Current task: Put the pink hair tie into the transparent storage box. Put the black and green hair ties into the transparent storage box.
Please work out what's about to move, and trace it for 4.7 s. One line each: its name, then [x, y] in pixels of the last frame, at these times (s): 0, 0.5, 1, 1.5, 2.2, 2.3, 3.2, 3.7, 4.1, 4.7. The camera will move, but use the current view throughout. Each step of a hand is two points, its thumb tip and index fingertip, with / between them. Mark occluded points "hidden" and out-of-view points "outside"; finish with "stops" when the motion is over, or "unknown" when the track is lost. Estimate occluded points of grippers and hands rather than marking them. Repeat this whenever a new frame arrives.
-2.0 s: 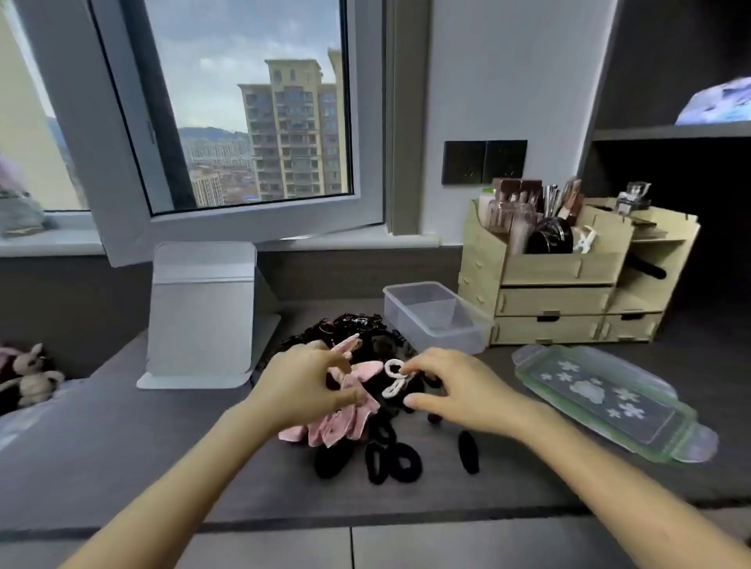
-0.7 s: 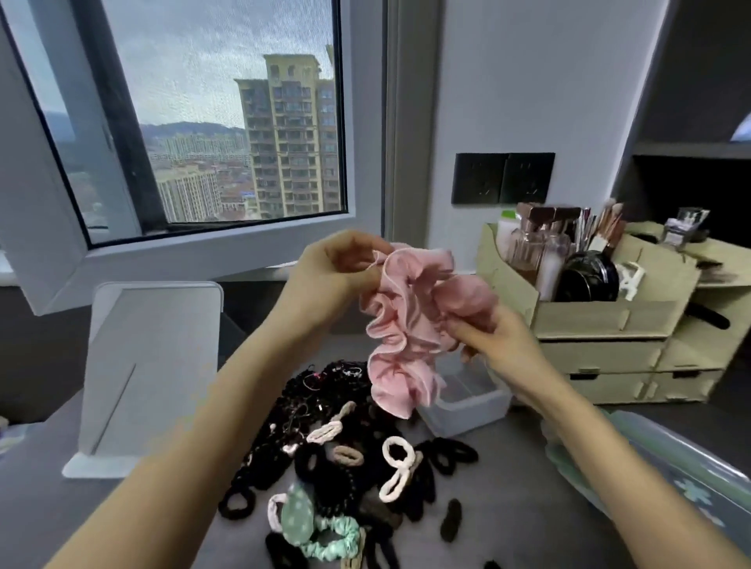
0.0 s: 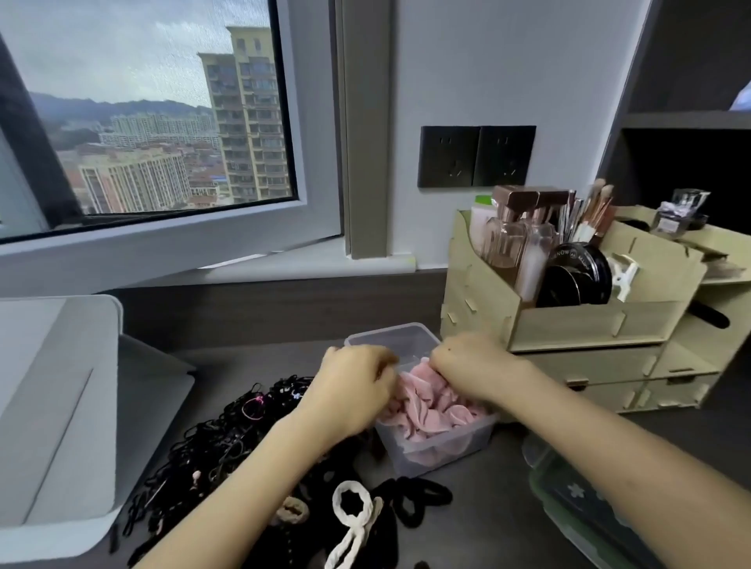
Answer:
pink scrunchie: [429, 405] [421, 418] [417, 425] [422, 433] [406, 475] stops
green scrunchie with black hair ties: outside outside outside outside outside outside [241, 563] [256, 458] [416, 374] [409, 413]
bunch of white and black hair ties: [354, 522] [354, 522] [354, 522] [354, 522] [354, 522] [341, 527] [424, 418] [417, 406] [432, 416] [432, 416]
left hand: [390, 363]/[400, 364] [402, 410]/[381, 420] [399, 412]/[404, 382] [395, 425]/[408, 409] outside/[305, 556] outside outside [313, 430]/[298, 451] [442, 337]/[435, 359] [405, 394]/[424, 386]
right hand: [448, 357]/[443, 363] [436, 407]/[421, 409] [423, 432]/[419, 424] [444, 419]/[427, 403] outside/[351, 496] outside/[320, 502] [406, 397]/[412, 417] [392, 368]/[412, 390] [473, 326]/[466, 358] [438, 404]/[424, 406]

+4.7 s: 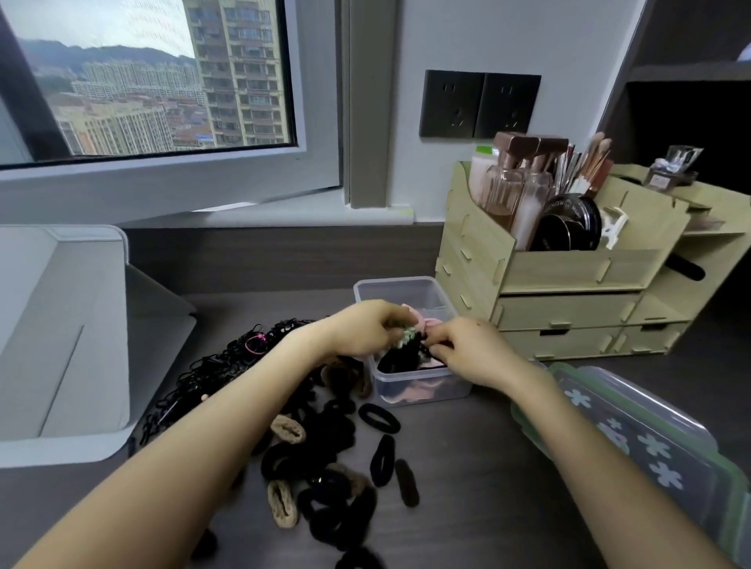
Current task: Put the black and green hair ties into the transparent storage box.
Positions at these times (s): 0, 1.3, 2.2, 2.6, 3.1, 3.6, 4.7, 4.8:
green scrunchie with black hair ties: [406, 345] [368, 371] stops
bunch of black and dark brown hair ties: hidden hidden [349, 443] [421, 328] [420, 345] [420, 345] hidden hidden
bunch of thick black hair ties: [336, 507] [336, 507] [336, 507] [336, 507] [370, 544] [365, 549] [419, 346] [423, 349]
left hand: [401, 331]/[419, 326] [297, 441]/[283, 383] [314, 485]/[307, 447] [342, 485]/[331, 440] outside/[399, 506] [354, 557]/[354, 525] [414, 298]/[423, 291] [411, 308]/[424, 306]
right hand: [432, 343]/[418, 346] [291, 423]/[294, 383] [333, 452]/[338, 429] [407, 323]/[413, 317] [434, 320]/[416, 292] [372, 553]/[342, 475] [444, 311]/[424, 307] [459, 297]/[429, 295]

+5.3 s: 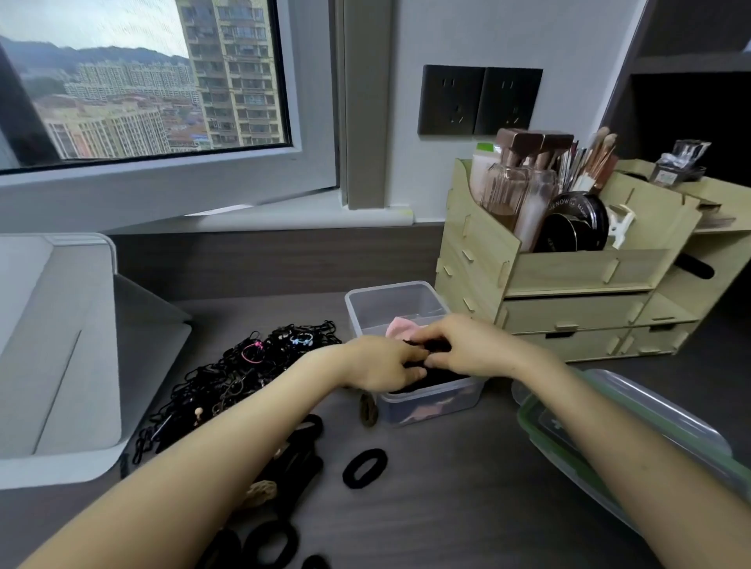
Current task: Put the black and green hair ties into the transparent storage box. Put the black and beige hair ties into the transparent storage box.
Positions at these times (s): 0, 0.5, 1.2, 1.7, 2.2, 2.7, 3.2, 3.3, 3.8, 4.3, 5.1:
bunch of black and beige hair ties: hidden hidden [271, 484] [271, 484] [288, 486] [405, 408] [405, 349] [406, 349] [415, 356] [418, 358] [418, 364]
left hand: [424, 368]/[430, 356] [410, 376]/[399, 348] [384, 397]/[385, 366] outside/[249, 460] outside/[264, 471] [284, 532]/[280, 474] [283, 497]/[306, 438] [301, 455]/[320, 409] [385, 342]/[390, 316] [420, 355]/[404, 310] [360, 345]/[352, 301]
right hand: [423, 359]/[399, 342] [426, 356]/[409, 343] [419, 474]/[392, 433] [354, 533]/[359, 519] [292, 502]/[277, 463] [393, 416]/[382, 403] [384, 353]/[384, 351] [388, 349]/[383, 343] [452, 344]/[427, 329] [456, 358]/[413, 353] [434, 322]/[414, 310]

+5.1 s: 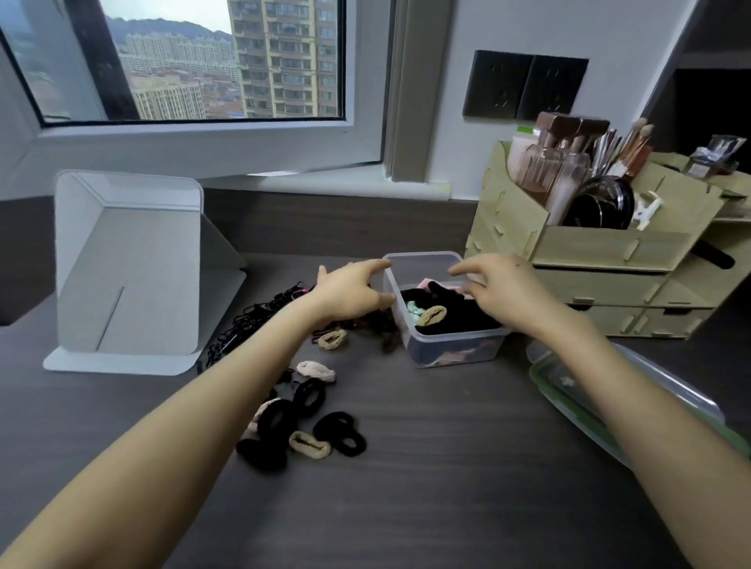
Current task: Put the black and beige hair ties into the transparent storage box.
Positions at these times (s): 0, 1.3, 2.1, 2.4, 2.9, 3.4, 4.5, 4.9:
bunch of thick black hair ties: [272, 432] [266, 420] [283, 307] [341, 279] [438, 292] [458, 319] hidden hidden
pale pink and black hair ties: [315, 373] [367, 394] [352, 377] [432, 296] [473, 287] [464, 303] hidden hidden
beige hair tie: [310, 445] [310, 445] [310, 445] [310, 445] hidden hidden [316, 501] [333, 405]
left hand: [396, 294]/[391, 259] [283, 418]/[291, 411] [310, 330]/[310, 319] [359, 302]/[358, 294] [426, 301]/[449, 281] [447, 313]/[449, 287] [314, 533]/[348, 466] [339, 401]/[334, 389]
right hand: [463, 280]/[446, 270] [363, 377]/[349, 372] [350, 394]/[352, 401] [427, 321]/[431, 329] [464, 269]/[455, 273] [482, 301]/[450, 297] [385, 332]/[379, 335] [395, 359]/[393, 371]

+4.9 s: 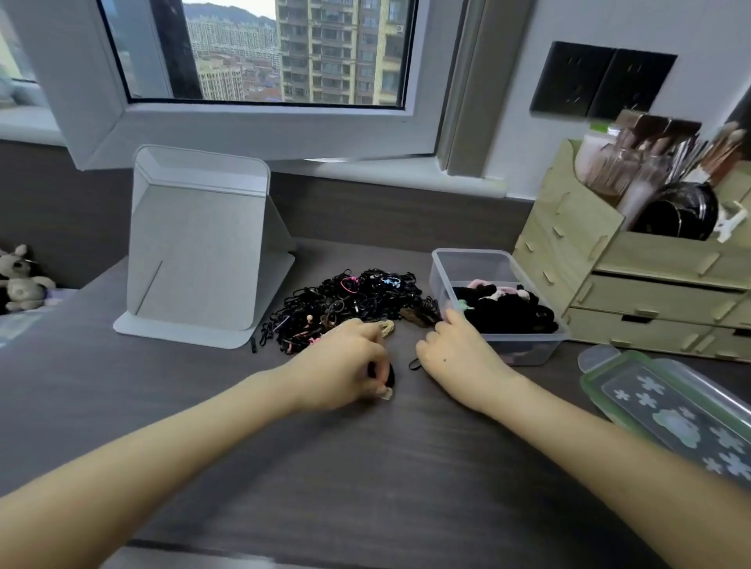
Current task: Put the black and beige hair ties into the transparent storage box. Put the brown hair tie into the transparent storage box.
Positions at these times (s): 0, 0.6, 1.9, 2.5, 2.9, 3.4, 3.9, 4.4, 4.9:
beige hair tie: [384, 392] hidden [483, 300] [482, 302] [481, 304] [481, 304] [481, 304] [481, 304] hidden
brown hair tie: hidden hidden [517, 278] [505, 282] [496, 284] hidden hidden hidden hidden
thick black hair tie: [313, 370] [313, 370] [313, 370] [313, 370] [313, 370] [315, 363] [258, 319] [483, 271] [500, 291]
braided beige hair tie: [384, 327] [384, 327] [384, 327] [384, 327] [384, 327] [376, 329] [332, 331] [528, 271] [507, 288]
left hand: [390, 389]/[385, 377] [390, 370]/[383, 366] [481, 290]/[484, 289] [496, 312]/[507, 298] [444, 267]/[456, 268] [330, 369]/[304, 364] [259, 315]/[254, 325] [480, 266]/[486, 262] [489, 298]/[500, 279]
right hand: [444, 353]/[441, 366] [452, 352]/[442, 357] [517, 285]/[522, 281] [538, 297]/[496, 285] [542, 273]/[502, 264] [377, 324]/[382, 323] [334, 326]/[335, 328] [527, 274]/[527, 264] [520, 303]/[517, 305]

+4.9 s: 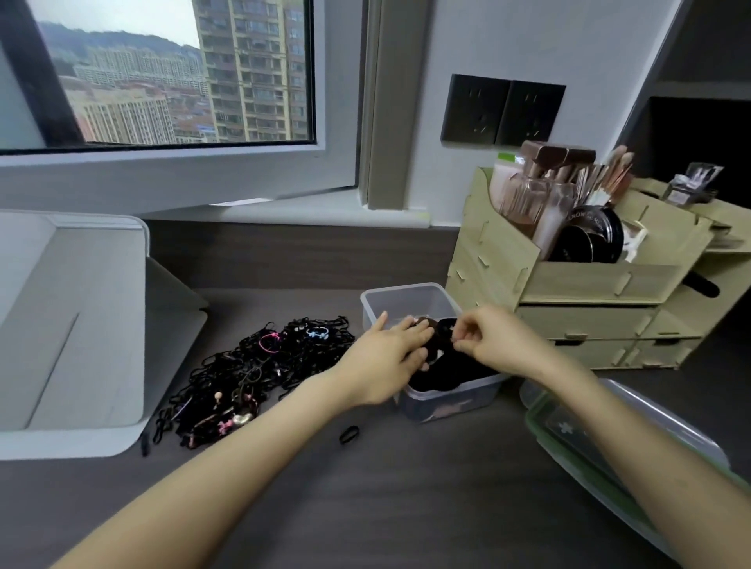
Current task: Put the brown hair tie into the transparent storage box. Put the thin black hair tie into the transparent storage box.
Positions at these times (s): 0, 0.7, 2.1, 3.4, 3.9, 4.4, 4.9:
braided beige hair tie: [439, 330] [414, 360] [430, 360] stops
pile of thin black hair ties: [249, 373] [249, 373] [273, 360] [221, 460] [265, 439] [242, 461] [250, 451]
left hand: [421, 344]/[432, 319] [330, 321]/[354, 321] [261, 382]/[256, 348] [203, 395]/[217, 379] [265, 340]/[271, 335] [277, 385]/[297, 408] [272, 355]/[279, 366]
right hand: [455, 343]/[452, 346] [418, 371]/[427, 386] [315, 378]/[330, 339] [241, 427]/[231, 398] [310, 331]/[310, 323] [324, 365]/[322, 369] [340, 358]/[342, 358]

